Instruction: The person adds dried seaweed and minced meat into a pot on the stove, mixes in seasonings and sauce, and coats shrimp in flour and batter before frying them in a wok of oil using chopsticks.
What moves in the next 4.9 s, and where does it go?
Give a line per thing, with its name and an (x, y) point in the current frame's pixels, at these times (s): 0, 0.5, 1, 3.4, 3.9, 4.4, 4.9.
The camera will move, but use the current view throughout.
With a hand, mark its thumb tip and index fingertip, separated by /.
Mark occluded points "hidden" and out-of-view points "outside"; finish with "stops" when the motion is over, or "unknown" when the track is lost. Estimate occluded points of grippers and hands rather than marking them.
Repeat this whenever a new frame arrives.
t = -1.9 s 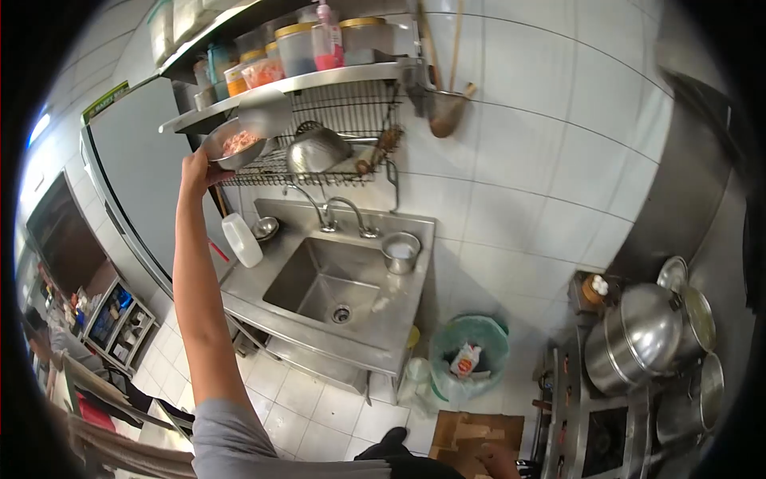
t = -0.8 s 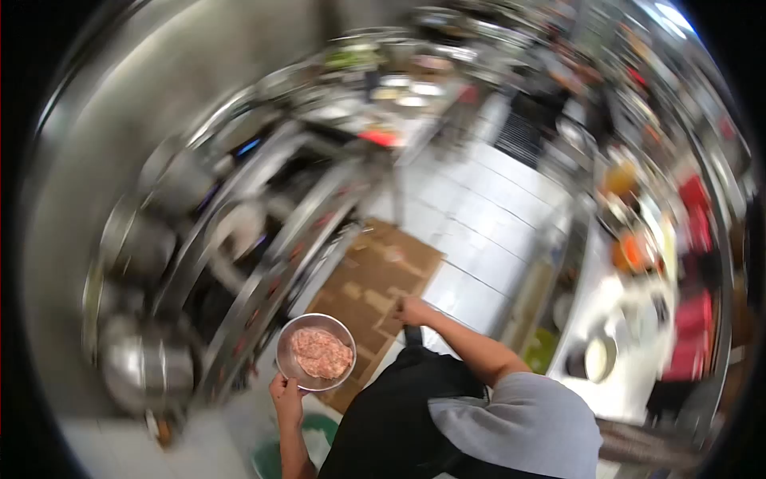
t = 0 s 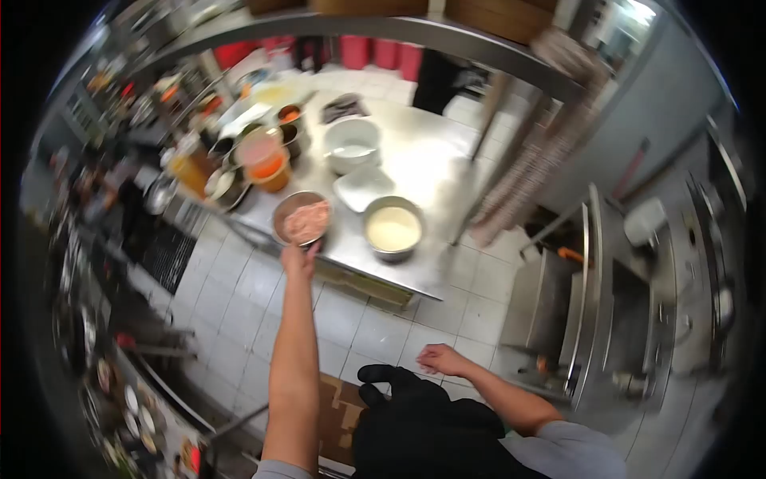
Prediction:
steel bowl of minced meat: (303, 220) (299, 199) (299, 199) (299, 199) (299, 199) hidden hidden
small metal spoon: hidden hidden hidden hidden (131, 457) (129, 425) (132, 447)
left hand: (298, 235)/(300, 233) (311, 337)/(315, 344) (395, 368)/(388, 375) (384, 425)/(382, 427) outside outside (329, 474)/(333, 470)
right hand: (418, 359)/(419, 362) (627, 365)/(628, 365) (650, 357)/(653, 358) (520, 339)/(523, 329) (214, 437)/(215, 432) (131, 411)/(135, 406) (136, 432)/(143, 432)

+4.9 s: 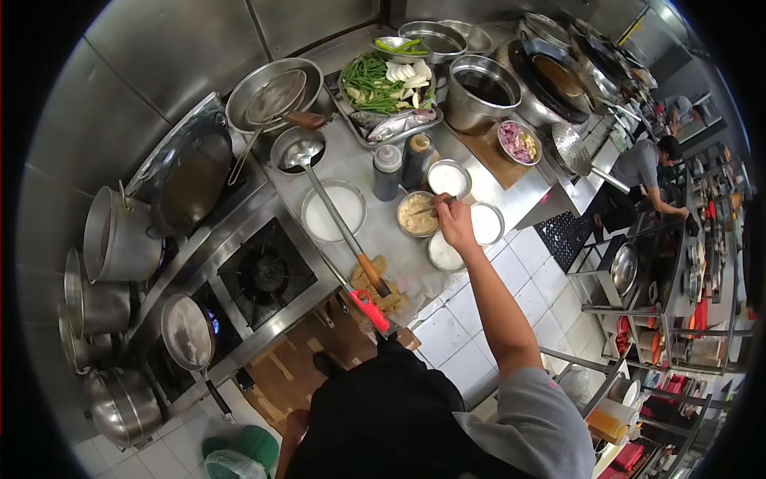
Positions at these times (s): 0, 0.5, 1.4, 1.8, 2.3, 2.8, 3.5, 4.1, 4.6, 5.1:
small metal spoon: (429, 210) (445, 228) (183, 325) (395, 297) (467, 274) (475, 273) (353, 294) (223, 311) (459, 256) (463, 271)
left hand: (308, 413)/(310, 413) (303, 395)/(303, 399) (294, 441)/(296, 443) (293, 415)/(293, 415) (306, 374)/(306, 376) (300, 382)/(300, 385) (294, 410)/(292, 412) (282, 427)/(284, 427) (297, 311)/(300, 307) (404, 181)/(383, 154)
right hand: (442, 203)/(436, 209) (479, 228)/(465, 227) (202, 311)/(201, 308) (441, 288)/(431, 282) (480, 272)/(472, 270) (500, 279)/(490, 274) (397, 287)/(389, 280) (259, 307)/(257, 300) (473, 257)/(469, 256) (404, 304)/(408, 293)

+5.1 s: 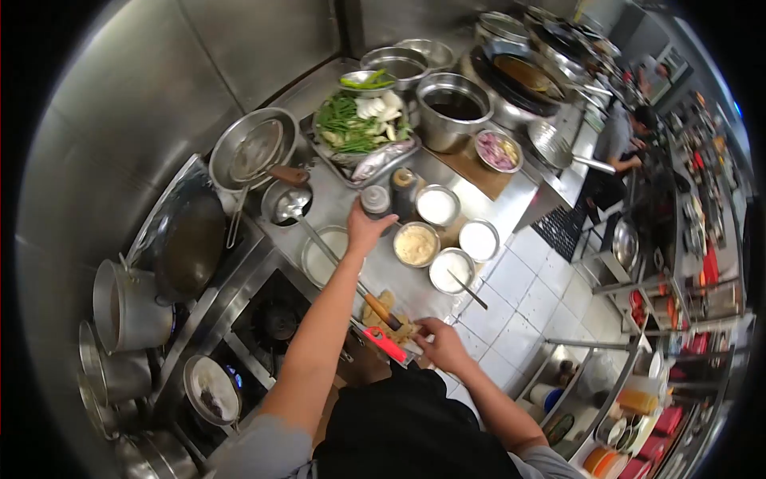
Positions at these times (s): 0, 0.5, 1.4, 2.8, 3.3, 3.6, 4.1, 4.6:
dark sauce squeeze bottle with clear white cap: (376, 208) (348, 249) (223, 438) (220, 463) (189, 472) (171, 434) (337, 236) (351, 193)
long steel ladle with wooden handle: (335, 260) (323, 237) (232, 428) (236, 417) (215, 391) (244, 399) (217, 403) (228, 389)
left hand: (394, 217)/(369, 194) (366, 260)/(333, 232) (233, 444)/(221, 440) (220, 457)/(209, 454) (192, 467)/(179, 465) (185, 438)/(164, 424) (362, 246)/(340, 223) (367, 195)/(344, 177)
right hand: (416, 334)/(418, 323) (373, 293)/(373, 285) (254, 438)/(263, 439) (246, 422)/(252, 425) (245, 415)/(239, 400) (276, 414)/(261, 397) (282, 411)/(287, 413) (296, 413)/(299, 416)

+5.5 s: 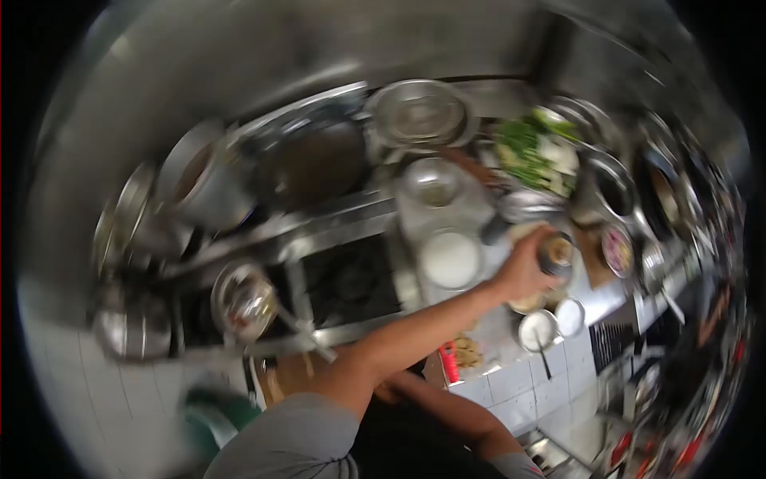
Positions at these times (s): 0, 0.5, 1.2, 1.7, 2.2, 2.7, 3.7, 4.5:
dark sauce squeeze bottle with brown-stained cap: (555, 255) (205, 335) (232, 349) (230, 348) (228, 344) (208, 348) (169, 366) (280, 338)
long steel ladle with wooden handle: (297, 326) (264, 342) (209, 354) (204, 352) (204, 350) (229, 333) (211, 330) (271, 364)
left hand: (560, 275)/(555, 237) (214, 348)/(195, 325) (232, 357)/(222, 347) (230, 356)/(224, 347) (227, 354)/(222, 345) (210, 344)/(201, 334) (171, 367)/(159, 354) (298, 364)/(279, 325)
right hand: (339, 370)/(326, 349) (291, 344)/(295, 336) (264, 366)/(268, 366) (260, 368)/(266, 372) (261, 367)/(265, 371) (280, 353)/(283, 334) (270, 347)/(270, 328) (298, 373)/(292, 351)

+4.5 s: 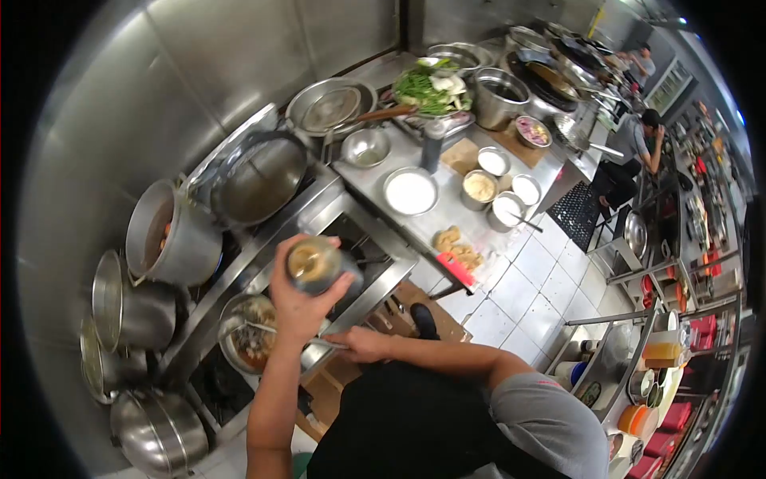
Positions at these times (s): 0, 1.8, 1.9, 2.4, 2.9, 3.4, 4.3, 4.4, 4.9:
dark sauce squeeze bottle with brown-stained cap: (318, 267) (469, 147) (469, 147) (469, 147) hidden hidden hidden hidden hidden
long steel ladle with wooden handle: (314, 340) (431, 176) (448, 184) (491, 247) hidden hidden hidden hidden hidden
left hand: (346, 275)/(316, 241) (493, 229)/(492, 197) (476, 267)/(478, 242) (516, 353)/(515, 351) (535, 396)/(534, 387) (481, 360)/(476, 353) (510, 356)/(505, 349) (514, 356)/(510, 349) (536, 355)/(530, 351)
right hand: (340, 353)/(323, 337) (421, 209)/(419, 198) (431, 215)/(433, 207) (531, 423)/(530, 426) (521, 455)/(520, 455) (587, 431)/(594, 429) (451, 476)/(439, 478) (460, 473)/(450, 478) (464, 470)/(452, 475)

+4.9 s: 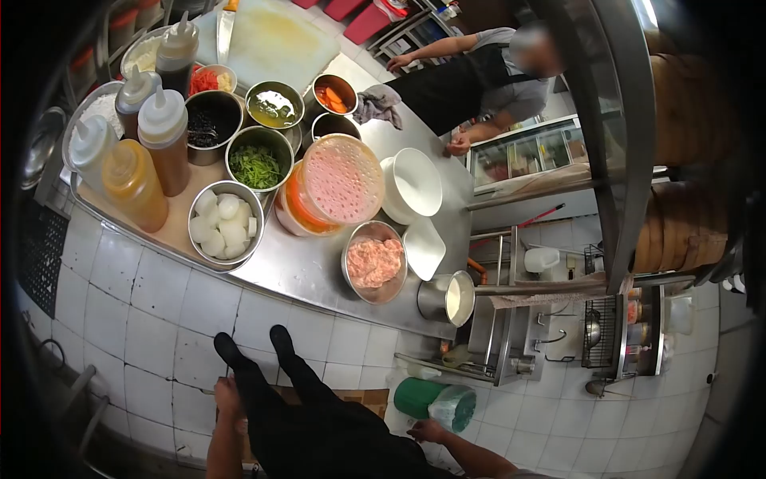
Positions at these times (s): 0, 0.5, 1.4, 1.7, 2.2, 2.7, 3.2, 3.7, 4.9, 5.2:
left hand: (232, 377)/(232, 387) (227, 392)/(220, 385) (232, 391)/(229, 389) (229, 386)/(227, 386) (239, 369)/(234, 369) (432, 301)/(416, 306) (433, 298)/(419, 298) (416, 324)/(407, 330) (258, 410)/(257, 415) (255, 405)/(254, 409)
right hand: (406, 432)/(412, 434) (404, 429)/(405, 429) (405, 429)/(406, 431) (405, 428)/(405, 430) (382, 435)/(382, 429) (403, 399)/(403, 400) (412, 397)/(409, 395) (419, 379)/(417, 379) (501, 257)/(497, 255) (497, 247)/(492, 244)

